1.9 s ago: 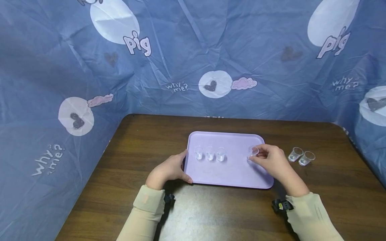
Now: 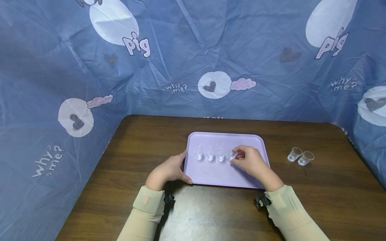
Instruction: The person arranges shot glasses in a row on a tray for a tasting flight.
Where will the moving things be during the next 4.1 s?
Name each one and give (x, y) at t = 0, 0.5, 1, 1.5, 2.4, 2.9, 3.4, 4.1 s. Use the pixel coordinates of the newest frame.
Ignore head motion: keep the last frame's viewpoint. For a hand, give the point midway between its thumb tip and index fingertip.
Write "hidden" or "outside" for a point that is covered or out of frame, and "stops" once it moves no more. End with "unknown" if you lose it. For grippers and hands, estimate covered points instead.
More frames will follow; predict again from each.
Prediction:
right hand: (228, 155) (235, 154) (248, 149) (263, 145) (291, 143) (300, 145) (301, 150) (298, 157)

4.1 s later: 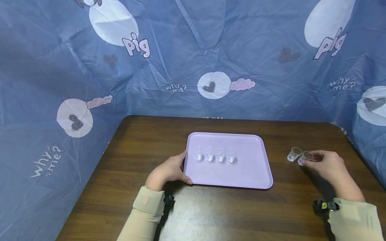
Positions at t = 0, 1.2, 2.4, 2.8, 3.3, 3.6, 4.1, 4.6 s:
clear shot glass: (305, 159) (312, 154) (284, 149) (268, 152) (258, 155) (251, 155) (246, 156) (243, 156)
right hand: (298, 157) (303, 153) (276, 148) (261, 151) (251, 154) (246, 155) (242, 155) (238, 155)

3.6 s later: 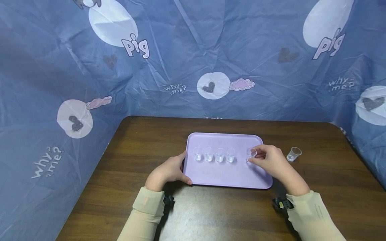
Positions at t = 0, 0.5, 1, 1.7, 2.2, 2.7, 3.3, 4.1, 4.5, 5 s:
clear shot glass: (251, 155) (246, 156) (243, 156) stops
right hand: (246, 155) (241, 155) (238, 155) (238, 155) (245, 153) (257, 150) (275, 144) (290, 143) (291, 146) (287, 150)

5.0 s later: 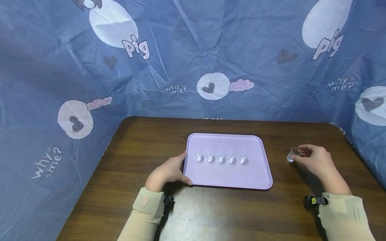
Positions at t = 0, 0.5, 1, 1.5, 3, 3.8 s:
clear shot glass: (294, 155) (293, 155) (292, 154) (284, 152) (256, 155) (256, 155)
right hand: (287, 151) (286, 154) (284, 153) (276, 151) (249, 155) (249, 155)

